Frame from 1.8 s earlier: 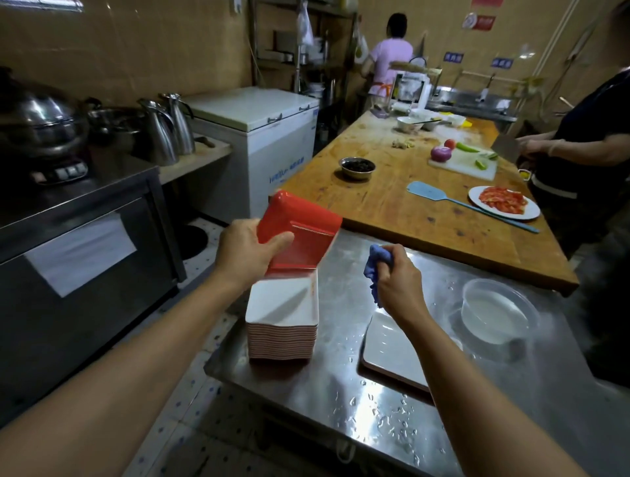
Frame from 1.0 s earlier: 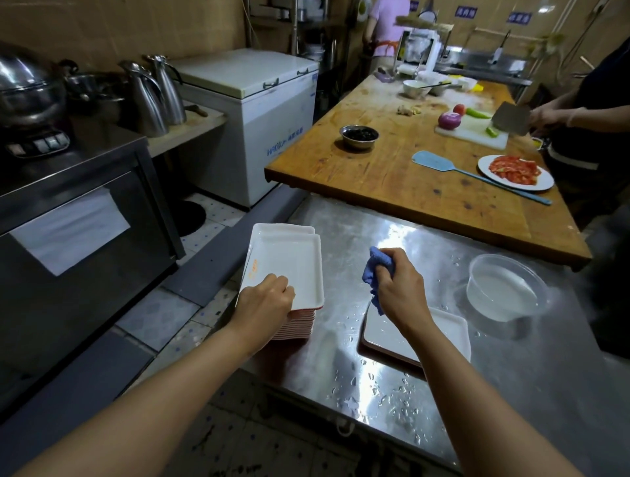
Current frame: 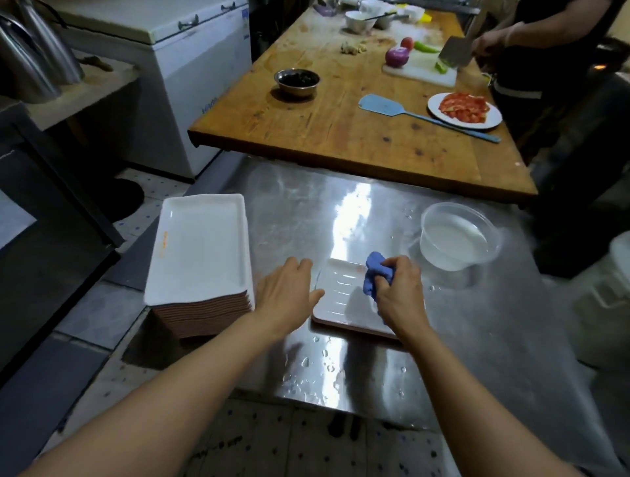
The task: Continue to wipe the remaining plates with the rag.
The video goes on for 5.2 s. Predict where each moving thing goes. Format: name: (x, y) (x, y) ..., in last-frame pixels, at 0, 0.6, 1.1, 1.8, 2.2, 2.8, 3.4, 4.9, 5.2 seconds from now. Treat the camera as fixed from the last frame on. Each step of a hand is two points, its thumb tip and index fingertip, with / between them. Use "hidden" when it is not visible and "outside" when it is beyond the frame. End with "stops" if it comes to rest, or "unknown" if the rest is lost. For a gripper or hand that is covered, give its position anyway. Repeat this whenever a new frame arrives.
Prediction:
blue rag: (375, 271) (404, 297) (357, 275) (334, 310) (393, 314) (382, 311) (432, 319) (426, 198) (425, 186)
red and white rectangular plate: (358, 297) (368, 298) (371, 296) (370, 296) (371, 298) (372, 300) (378, 303) (384, 288) (378, 274)
left hand: (324, 284)/(309, 261) (312, 302)/(313, 286) (318, 301)/(315, 284) (313, 302)/(321, 289) (313, 302)/(315, 284) (313, 302)/(314, 287) (343, 303)/(337, 283) (353, 228)/(367, 235) (334, 215)/(349, 222)
right hand: (387, 276)/(380, 275) (411, 305)/(411, 298) (359, 283)/(359, 275) (341, 319)/(331, 309) (405, 319)/(398, 314) (390, 322)/(379, 303) (452, 339)/(438, 330) (430, 221)/(431, 196) (444, 198)/(434, 191)

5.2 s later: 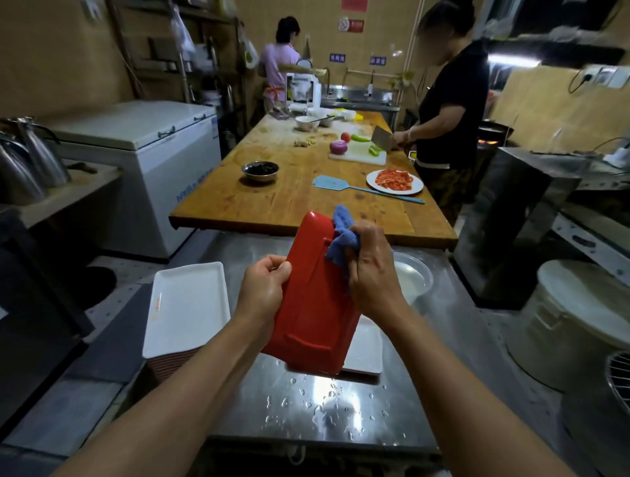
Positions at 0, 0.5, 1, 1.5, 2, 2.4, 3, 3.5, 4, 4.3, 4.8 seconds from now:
blue rag: (341, 237) (357, 252) (385, 263) (375, 232) (378, 221) (378, 236) (292, 244) (312, 244) (275, 264) (267, 275) (282, 295)
red and white rectangular plate: (317, 295) (325, 262) (338, 257) (331, 247) (323, 244) (323, 230) (319, 252) (267, 268) (191, 255) (183, 282) (188, 308)
left hand: (287, 262)/(297, 265) (284, 246)/(291, 246) (303, 213)/(292, 214) (321, 217)/(320, 202) (300, 215)/(297, 208) (300, 212)/(294, 218) (286, 228)/(292, 240) (234, 246)/(234, 248) (165, 245)/(159, 245) (187, 306)/(178, 306) (186, 358)/(186, 351)
right hand: (354, 243)/(347, 239) (353, 262)/(363, 250) (374, 266)/(392, 242) (367, 244)/(374, 213) (385, 241)/(378, 211) (379, 264)/(373, 232) (290, 264)/(287, 233) (313, 253)/(314, 239) (275, 256)/(275, 261) (271, 271)/(272, 263) (284, 289)/(285, 285)

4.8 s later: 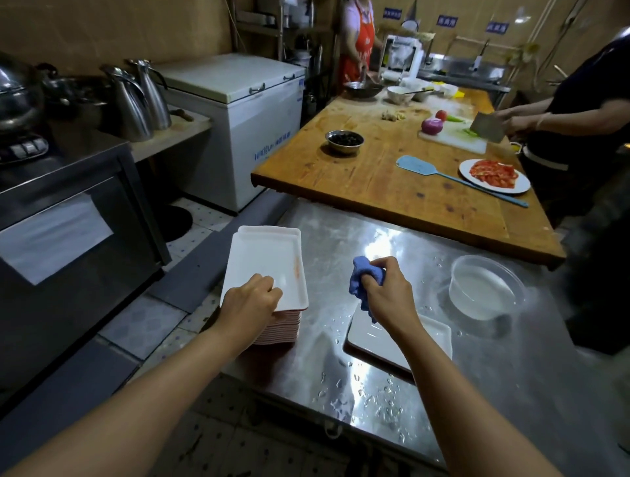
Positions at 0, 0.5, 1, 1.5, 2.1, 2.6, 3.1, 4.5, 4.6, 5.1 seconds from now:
blue rag: (363, 279) (378, 298) (437, 318) (424, 343) (386, 311) (362, 328) (410, 353) (446, 353) (463, 352) (484, 363)
left hand: (259, 317)/(262, 311) (295, 312)/(271, 293) (361, 321)/(353, 302) (345, 329)/(348, 320) (347, 331)/(348, 318) (343, 332)/(353, 325) (345, 330)/(351, 324) (357, 328)/(350, 313) (375, 328)/(364, 308) (407, 354)/(402, 355)
right hand: (367, 275)/(369, 270) (383, 302)/(384, 285) (437, 342)/(437, 326) (430, 363)/(424, 350) (384, 321)/(383, 304) (372, 342)/(358, 328) (418, 365)/(408, 358) (459, 369)/(453, 360) (476, 371)/(467, 359) (492, 371)/(485, 361)

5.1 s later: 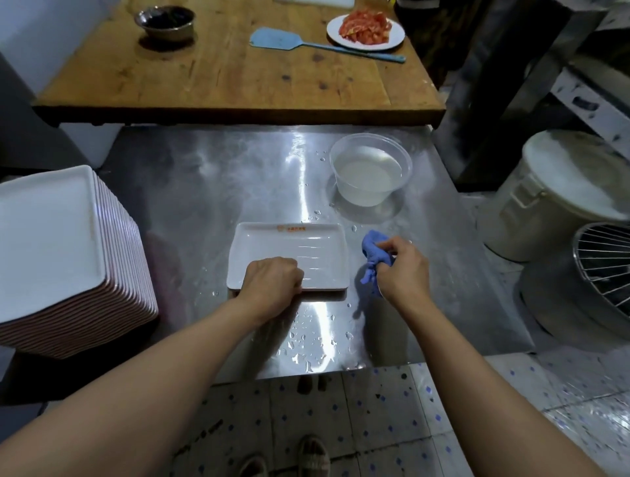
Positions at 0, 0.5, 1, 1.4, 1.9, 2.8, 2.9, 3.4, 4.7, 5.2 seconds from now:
blue rag: (374, 255) (376, 259) (370, 265) (368, 260) (336, 169) (292, 86) (286, 131) (347, 163) (324, 155) (154, 150)
red and white rectangular plate: (288, 256) (287, 256) (287, 257) (291, 244) (277, 214) (233, 140) (226, 119) (250, 121) (236, 139) (232, 142)
left hand: (297, 275)/(293, 278) (289, 279)/(290, 281) (285, 283)/(287, 283) (289, 257)/(290, 259) (244, 186)/(248, 192) (129, 100)/(130, 89) (119, 85)/(117, 72) (147, 61)/(159, 64) (175, 105)/(174, 121) (120, 85)/(186, 133)
right hand: (383, 259)/(374, 252) (382, 261)/(377, 254) (377, 269)/(372, 260) (375, 264)/(369, 253) (341, 182)/(341, 159) (276, 94)/(304, 53) (273, 128)/(302, 93) (319, 164)/(356, 106) (314, 186)/(307, 127) (129, 205)/(126, 128)

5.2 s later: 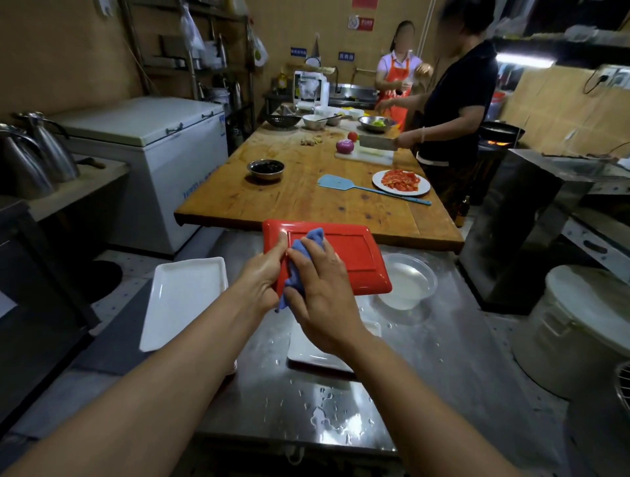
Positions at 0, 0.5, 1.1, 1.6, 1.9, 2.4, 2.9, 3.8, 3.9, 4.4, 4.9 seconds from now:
blue rag: (300, 261) (314, 268) (288, 271) (273, 278) (276, 285) (292, 299) (322, 311) (360, 335) (354, 332) (305, 328) (319, 354)
red and white rectangular plate: (327, 258) (270, 269) (202, 262) (186, 282) (183, 301) stops
red and white rectangular plate: (325, 345) (325, 345) (325, 345) (325, 345) (325, 345) (325, 345) (325, 345) (334, 345) (335, 345) (338, 345) (340, 346)
left hand: (289, 230)/(305, 251) (234, 243)/(247, 256) (161, 240)/(169, 249) (187, 301)/(181, 301) (171, 352)/(181, 343) (205, 339)/(198, 310) (275, 322)/(269, 298) (285, 350)/(288, 339) (285, 350)/(288, 339) (288, 351)/(290, 340) (288, 353)/(296, 343)
right hand: (284, 285)/(289, 249) (307, 262)/(309, 241) (282, 268)/(287, 259) (266, 276)/(274, 262) (271, 282)/(278, 269) (284, 295)/(293, 281) (320, 309)/(324, 294) (365, 337)/(366, 329) (361, 332)/(359, 325) (309, 346)/(303, 326) (327, 370)/(318, 356)

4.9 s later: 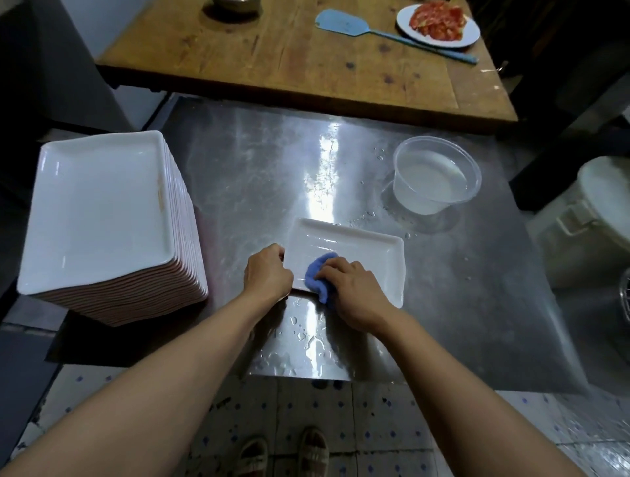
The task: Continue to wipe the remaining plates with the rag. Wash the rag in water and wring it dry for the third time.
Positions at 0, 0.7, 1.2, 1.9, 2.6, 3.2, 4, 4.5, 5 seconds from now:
blue rag: (318, 274) (375, 287) (401, 271) (404, 214) (464, 146) (460, 147) (455, 143) (446, 141) (436, 151)
red and white rectangular plate: (345, 262) (345, 263) (354, 271) stops
left hand: (277, 273)/(287, 258) (341, 289)/(336, 268) (354, 281)/(348, 262) (380, 224)/(398, 212) (452, 152)/(464, 139) (446, 147)/(449, 132) (428, 137)/(431, 128) (420, 144)/(424, 136) (415, 149)/(420, 143)
right hand: (328, 294)/(317, 276) (385, 303)/(378, 288) (396, 259)/(399, 240) (417, 185)/(415, 198) (473, 121)/(453, 134) (450, 138)/(443, 143) (443, 139)/(441, 148) (442, 129)/(442, 151) (429, 156)/(438, 143)

